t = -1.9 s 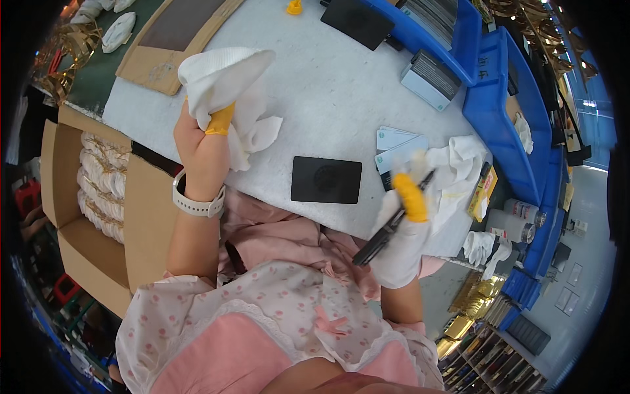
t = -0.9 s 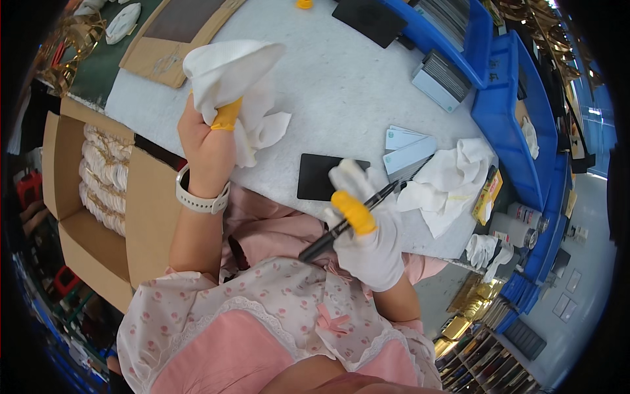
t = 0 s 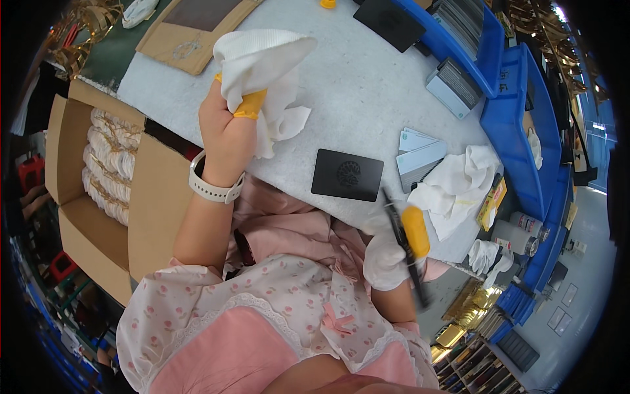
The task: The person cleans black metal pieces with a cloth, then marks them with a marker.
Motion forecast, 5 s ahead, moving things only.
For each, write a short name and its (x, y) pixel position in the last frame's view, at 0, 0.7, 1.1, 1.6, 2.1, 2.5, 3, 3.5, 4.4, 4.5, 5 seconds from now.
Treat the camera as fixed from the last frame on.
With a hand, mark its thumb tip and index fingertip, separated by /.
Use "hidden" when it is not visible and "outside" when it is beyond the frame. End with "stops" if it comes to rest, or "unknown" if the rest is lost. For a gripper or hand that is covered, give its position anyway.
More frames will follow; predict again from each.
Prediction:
black marker pen: (405, 246) (387, 225) (386, 224) (385, 223) (386, 222) (385, 222) (385, 222) (384, 222) (382, 232) (345, 243) (306, 260)
right hand: (358, 244)/(364, 220) (344, 208)/(356, 202) (343, 207)/(356, 199) (345, 208)/(351, 204) stops

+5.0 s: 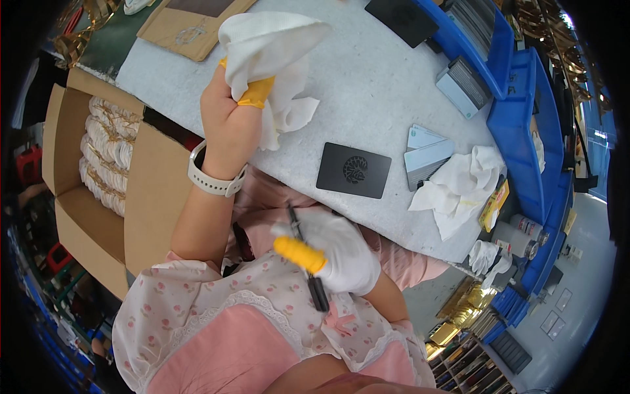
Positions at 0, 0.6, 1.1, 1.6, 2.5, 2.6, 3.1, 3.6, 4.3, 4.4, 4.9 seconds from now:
black marker pen: (307, 256) (333, 258) (406, 221) (381, 233) (377, 232) (376, 232) (376, 232) (384, 233) (321, 246) (333, 249) (411, 226)
white cloth with yellow seam: (276, 71) (275, 71) (275, 71) (275, 70) (276, 69) (277, 70) (277, 69) (277, 67) (278, 70) (269, 70) (260, 71)
left hand: (253, 92)/(261, 52) (256, 86)/(261, 53) (255, 89)/(262, 55) (258, 86)/(259, 53) (259, 87)/(260, 54) (259, 87)/(260, 54) (262, 85)/(261, 52) (262, 84)/(261, 50) (257, 90)/(262, 54) (250, 95)/(259, 55) (239, 92)/(249, 62)
right hand: (299, 256)/(283, 229) (308, 266)/(305, 245) (387, 209)/(393, 200) (350, 220)/(361, 209) (341, 215)/(351, 207) (342, 217)/(352, 208) (342, 216)/(349, 209) (353, 212)/(361, 201) (309, 253)/(289, 230) (316, 259)/(302, 234) (389, 209)/(401, 200)

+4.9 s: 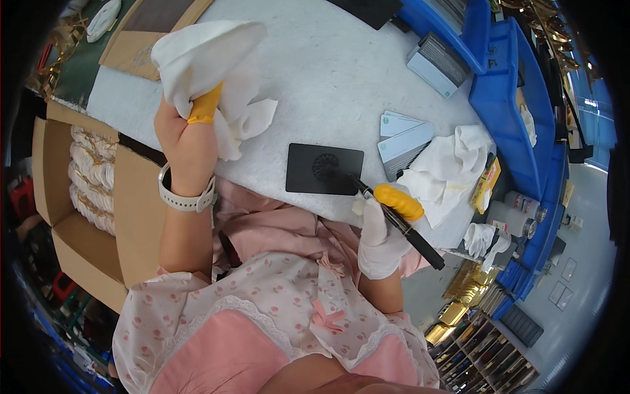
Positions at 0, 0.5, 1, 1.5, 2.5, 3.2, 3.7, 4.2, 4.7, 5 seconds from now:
black marker pen: (395, 219) (390, 217) (391, 217) (392, 217) (397, 217) (399, 211) (400, 207) (403, 208) (348, 156) (290, 88)
white cloth with yellow seam: (217, 79) (212, 79) (213, 80) (214, 79) (214, 79) (215, 79) (215, 79) (216, 80) (209, 77) (162, 87)
left hand: (199, 104)/(204, 71) (195, 109)/(203, 78) (199, 104)/(205, 78) (198, 105)/(204, 77) (201, 103)/(204, 77) (200, 103)/(204, 77) (201, 103)/(206, 76) (202, 101)/(207, 75) (199, 88)/(201, 65) (149, 80)/(152, 60)
right hand: (369, 203)/(381, 192) (356, 203)/(368, 196) (360, 203)/(371, 197) (363, 205)/(371, 197) (368, 202)/(376, 197) (368, 195)/(379, 189) (377, 185)/(393, 179) (376, 192)/(389, 182) (358, 153)/(357, 118) (311, 111)/(328, 90)

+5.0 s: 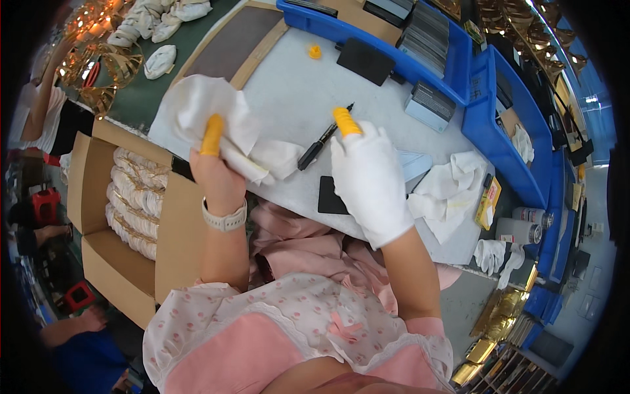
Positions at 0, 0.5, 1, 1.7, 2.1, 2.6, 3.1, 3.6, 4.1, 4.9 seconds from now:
white cloth with yellow seam: (224, 126) (321, 238) (424, 253) (343, 222) (344, 219) (391, 236) (357, 245) (356, 289) (378, 275) (404, 277)
white wiping cloth: (448, 194) (448, 194) (448, 194) (448, 194) (448, 194) (448, 194) (448, 194) (448, 194) (445, 196) (501, 224)
left hand: (216, 119)/(216, 104) (288, 208)/(282, 179) (332, 218)/(330, 174) (324, 222)/(328, 168) (323, 221)/(326, 167) (326, 229)/(329, 170) (292, 211)/(311, 210) (357, 248)/(368, 247) (366, 234)/(369, 206) (380, 314)/(389, 302)
right hand: (336, 151)/(347, 135) (362, 256)/(389, 224) (416, 252)/(429, 238) (337, 240)/(333, 204) (344, 238)/(334, 204) (398, 241)/(405, 219) (440, 253)/(436, 225) (375, 297)/(414, 224) (420, 242)/(406, 244) (520, 233)/(511, 218)

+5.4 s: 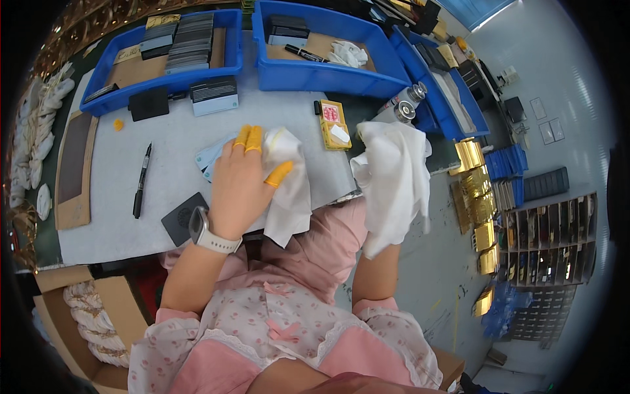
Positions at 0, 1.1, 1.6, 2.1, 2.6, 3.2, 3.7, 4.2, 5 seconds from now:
white cloth with yellow seam: (286, 187) (270, 164) stops
white wiping cloth: (392, 182) (242, 214) (307, 267) (278, 206) (271, 210) (261, 219) (271, 221) (226, 225) (296, 213)
left hand: (283, 165)/(264, 147) (133, 217)/(158, 189) (240, 237)/(241, 229) (196, 250)/(164, 213) (198, 251)/(160, 212) (196, 250)/(162, 211) (195, 250)/(161, 213) (195, 249)/(148, 205) (197, 253)/(144, 211)
right hand: (366, 164)/(377, 133) (324, 192)/(348, 150) (339, 276)/(315, 250) (273, 201)/(263, 182) (252, 212)/(242, 194) (234, 223)/(228, 212) (251, 218)/(246, 206) (197, 212)/(197, 211) (312, 178)/(291, 164)

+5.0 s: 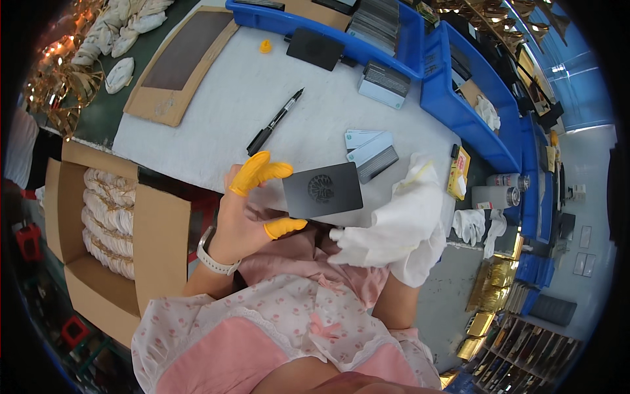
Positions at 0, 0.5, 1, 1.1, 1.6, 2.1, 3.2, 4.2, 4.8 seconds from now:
black metal card with round emblem: (322, 190) (352, 213) (358, 223) (358, 222) (357, 218) (356, 205) (366, 208) (364, 218) (317, 74)
white wiping cloth: (392, 229) (386, 210) (415, 219) (418, 222) (413, 219) (411, 208) (411, 179) (404, 178) (406, 173)
left hand: (303, 225)/(272, 154) (326, 240)/(319, 187) (324, 252)/(312, 234) (325, 252)/(313, 233) (325, 243)/(319, 189) (329, 233)/(315, 172) (331, 237)/(318, 190) (332, 247)/(316, 169) (292, 98)/(289, 49)
right hand: (440, 214)/(425, 190) (355, 202)/(395, 163) (446, 185)/(446, 172) (432, 190)/(434, 170) (437, 195)/(446, 171) (420, 184)/(435, 167) (401, 201)/(413, 175) (410, 210)/(420, 182) (400, 171)/(408, 159)

